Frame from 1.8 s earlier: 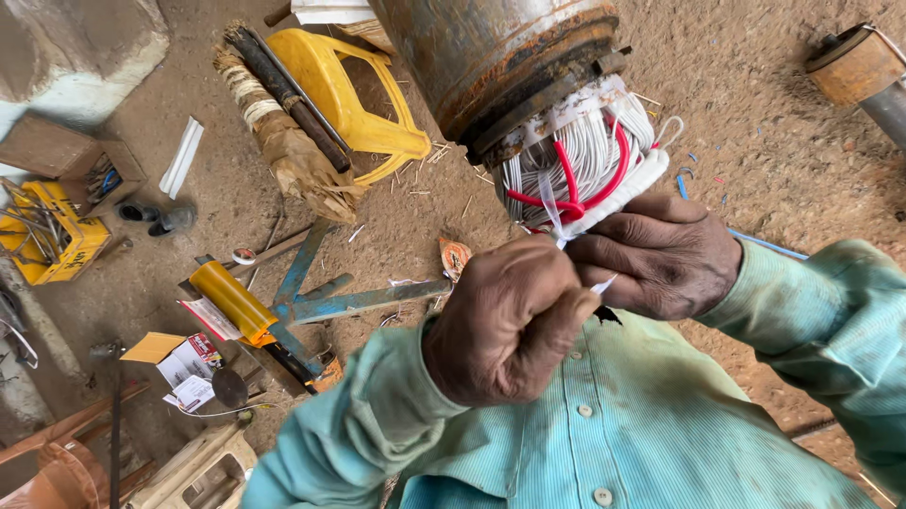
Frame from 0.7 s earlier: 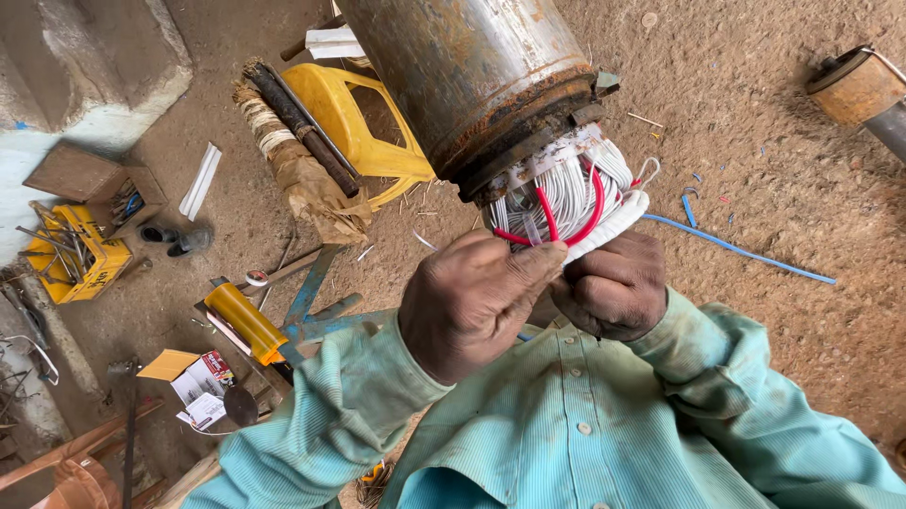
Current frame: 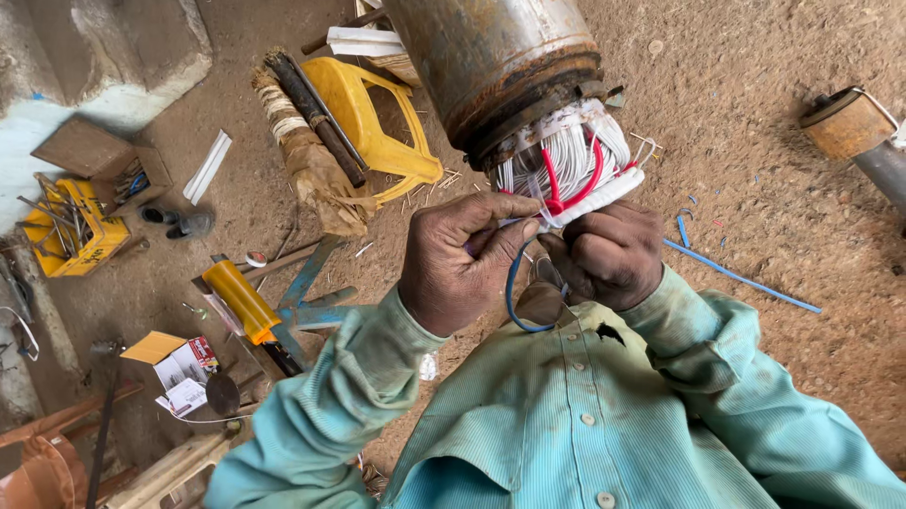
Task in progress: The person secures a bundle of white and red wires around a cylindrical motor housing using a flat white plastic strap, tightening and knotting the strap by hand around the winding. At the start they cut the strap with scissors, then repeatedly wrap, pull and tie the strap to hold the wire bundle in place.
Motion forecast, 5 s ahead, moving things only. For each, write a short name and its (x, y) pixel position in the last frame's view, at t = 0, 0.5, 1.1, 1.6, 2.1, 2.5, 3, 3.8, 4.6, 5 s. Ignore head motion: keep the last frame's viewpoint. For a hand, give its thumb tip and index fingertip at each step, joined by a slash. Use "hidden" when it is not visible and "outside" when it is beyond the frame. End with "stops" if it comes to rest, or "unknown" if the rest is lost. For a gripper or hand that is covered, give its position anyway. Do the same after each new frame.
flat white plastic strap: (545, 226) (549, 228) (549, 229) (551, 230) (553, 233) (552, 248) (545, 250) (552, 244) (533, 232) (552, 225)
left hand: (534, 226)/(539, 207) (536, 227)/(545, 200) (546, 232)/(552, 198) (544, 238)/(548, 204) (557, 241)/(559, 202) (555, 248)/(563, 206) (559, 223)/(554, 213) (554, 232)/(557, 208) (518, 257)/(490, 258) (503, 195)/(528, 238)
right hand: (544, 242)/(587, 258) (545, 240)/(590, 263) (548, 250)/(593, 273) (628, 218)/(591, 201) (616, 210)/(592, 184) (620, 220)/(596, 199) (606, 215)/(593, 196) (614, 205)/(596, 190) (626, 191)/(601, 177) (585, 216)/(589, 198)

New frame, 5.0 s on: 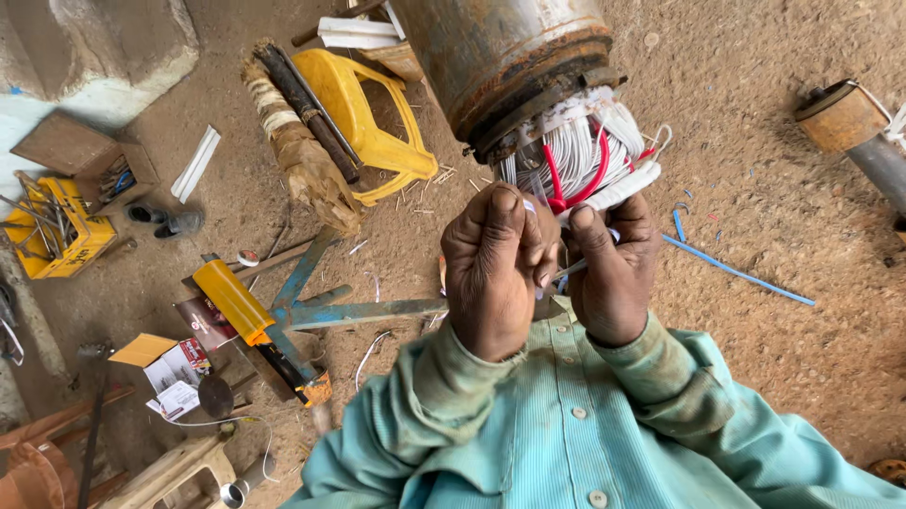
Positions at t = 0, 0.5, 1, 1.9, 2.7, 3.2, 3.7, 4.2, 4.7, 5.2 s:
flat white plastic strap: (552, 221) (558, 225) (546, 226) (534, 272) (548, 203) (559, 216) (562, 235) (584, 248) (593, 247) (562, 223)
left hand: (503, 190)/(529, 234) (500, 202)/(520, 246) (463, 212)/(495, 256) (566, 313)/(538, 306) (617, 241)/(579, 263) (539, 304)/(524, 268) (551, 332)/(558, 302) (601, 233)/(588, 228) (588, 219)/(580, 200) (567, 277)/(565, 231)
right hand: (586, 211)/(588, 193) (561, 243)/(571, 232) (616, 279)/(609, 296) (566, 294)/(555, 285) (578, 266)/(566, 243) (630, 230)/(651, 224) (608, 255)/(584, 259) (572, 266)/(567, 256) (586, 248)/(594, 236) (590, 249)/(579, 234)

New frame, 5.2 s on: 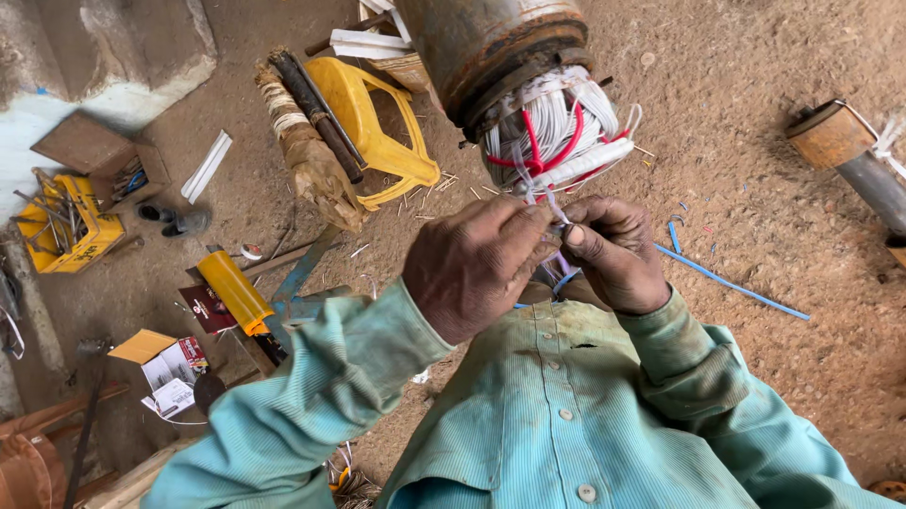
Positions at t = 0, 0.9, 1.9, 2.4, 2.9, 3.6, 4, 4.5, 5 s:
flat white plastic strap: (546, 206) (528, 214) (525, 203) (531, 214) (528, 198) (505, 182) (519, 181) (509, 183) (506, 185)
left hand: (547, 251)/(546, 208) (357, 155)/(385, 176) (503, 188)/(510, 181) (502, 204)/(511, 170) (545, 243)/(560, 235) (510, 202)/(534, 245) (563, 234)/(567, 258) (566, 218)/(577, 234) (562, 277)/(552, 267)
right hand: (575, 236)/(565, 222) (564, 196)/(562, 200) (536, 255)/(537, 251) (543, 300)/(542, 278) (552, 225)/(550, 178) (611, 223)/(633, 212) (663, 208)/(661, 185) (614, 188)/(629, 169) (630, 144)/(620, 122)

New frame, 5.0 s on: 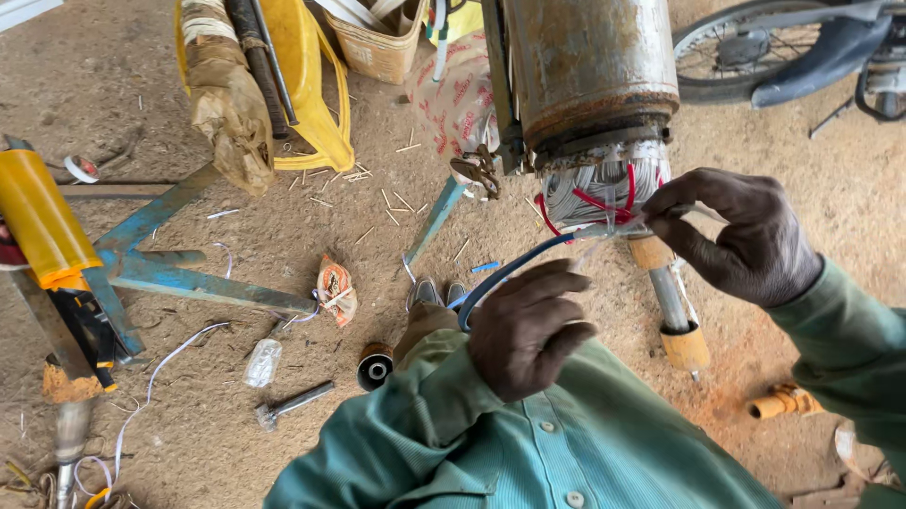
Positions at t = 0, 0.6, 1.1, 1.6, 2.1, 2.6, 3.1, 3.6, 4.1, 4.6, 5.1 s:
flat white plastic strap: (609, 229) (631, 234) (631, 234) (631, 234) (631, 234) (631, 234) (511, 296) (392, 342) (553, 447) (493, 490) (615, 480)
left hand: (584, 319)/(573, 308) (608, 252)/(607, 187) (606, 249)/(601, 186) (539, 246)/(533, 226) (557, 229)/(529, 182) (555, 241)/(527, 217) (424, 415)/(426, 402) outside (326, 493)/(328, 484) (459, 482)/(457, 472) (430, 455)/(427, 446)
right hand: (660, 225)/(658, 205) (611, 244)/(651, 184) (618, 238)/(648, 174) (599, 228)/(599, 172) (576, 226)/(592, 169) (596, 218)/(600, 151) (598, 207)/(595, 147) (643, 275)/(652, 221) (605, 360)/(595, 357) (509, 464)/(498, 450) (573, 439)/(528, 394)

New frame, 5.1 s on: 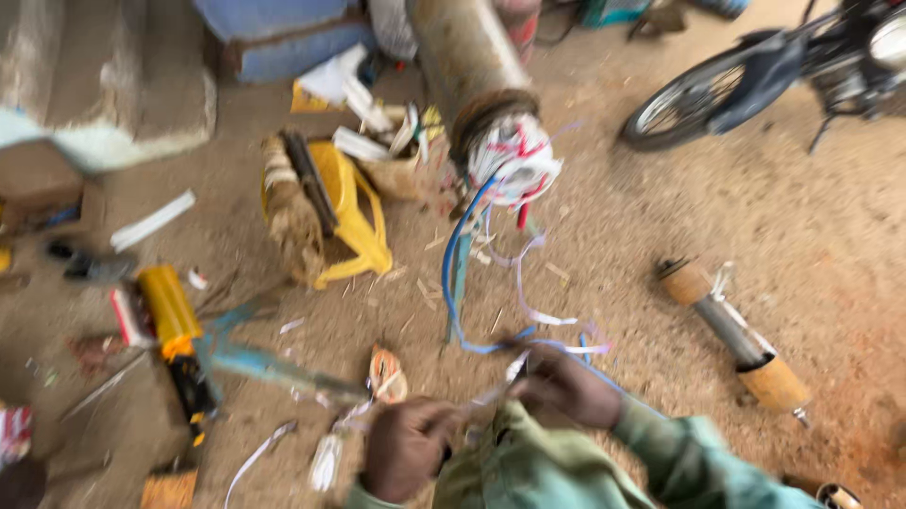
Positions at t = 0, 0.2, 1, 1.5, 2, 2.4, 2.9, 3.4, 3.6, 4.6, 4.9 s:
flat white plastic strap: (535, 318) (521, 337) (457, 332) (460, 310) (497, 89) (509, 79) (510, 85) (525, 114) (523, 132) (531, 166) (530, 162)
left hand: (442, 415)/(441, 412) (446, 416)/(446, 409) (479, 343)/(483, 337) (478, 340)/(471, 318) (475, 158)/(468, 156) (479, 162)/(475, 172) (484, 168)/(481, 175) (489, 169)/(480, 170) (495, 166)/(478, 161) (510, 168)/(499, 150) (503, 165)/(497, 153)
right hand: (554, 366)/(517, 349) (509, 396)/(509, 403) (533, 341)/(511, 307) (523, 304)/(507, 308) (534, 211)/(524, 194) (520, 224)/(504, 226) (514, 223)/(495, 223) (510, 223)/(498, 223) (513, 218)/(503, 218) (508, 222)/(491, 218) (505, 215)/(494, 215)

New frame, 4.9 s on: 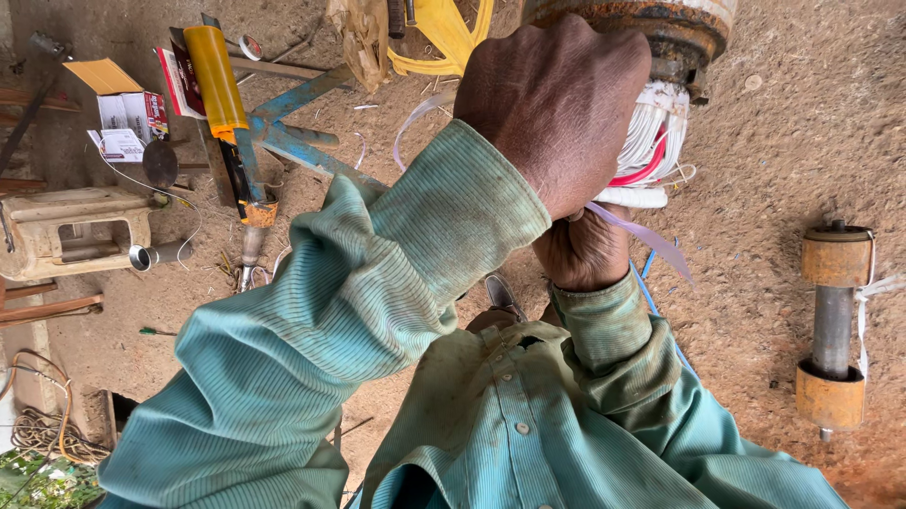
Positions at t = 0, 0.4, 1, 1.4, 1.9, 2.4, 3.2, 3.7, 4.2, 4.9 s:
flat white plastic strap: (600, 212) (611, 186) (569, 257) (559, 273) (574, 266) (568, 279) (590, 238) (609, 188) (566, 212) (617, 168)
left hand: (609, 110)/(608, 85) (611, 99)/(600, 59) (491, 386)/(530, 377) (534, 291)/(534, 282) (561, 211)/(546, 172) outside (465, 284)/(466, 278) (581, 251)/(593, 259) (398, 374)/(398, 383) (611, 197)/(633, 195)
right hand: (592, 162)/(572, 160) (596, 140)/(586, 139) (542, 301)/(541, 300) (499, 385)/(503, 374) (524, 399)/(527, 391) (546, 362)/(552, 358) (532, 366)/(539, 362) (533, 366)/(536, 358) (584, 225)/(547, 218) (561, 316)/(565, 315)

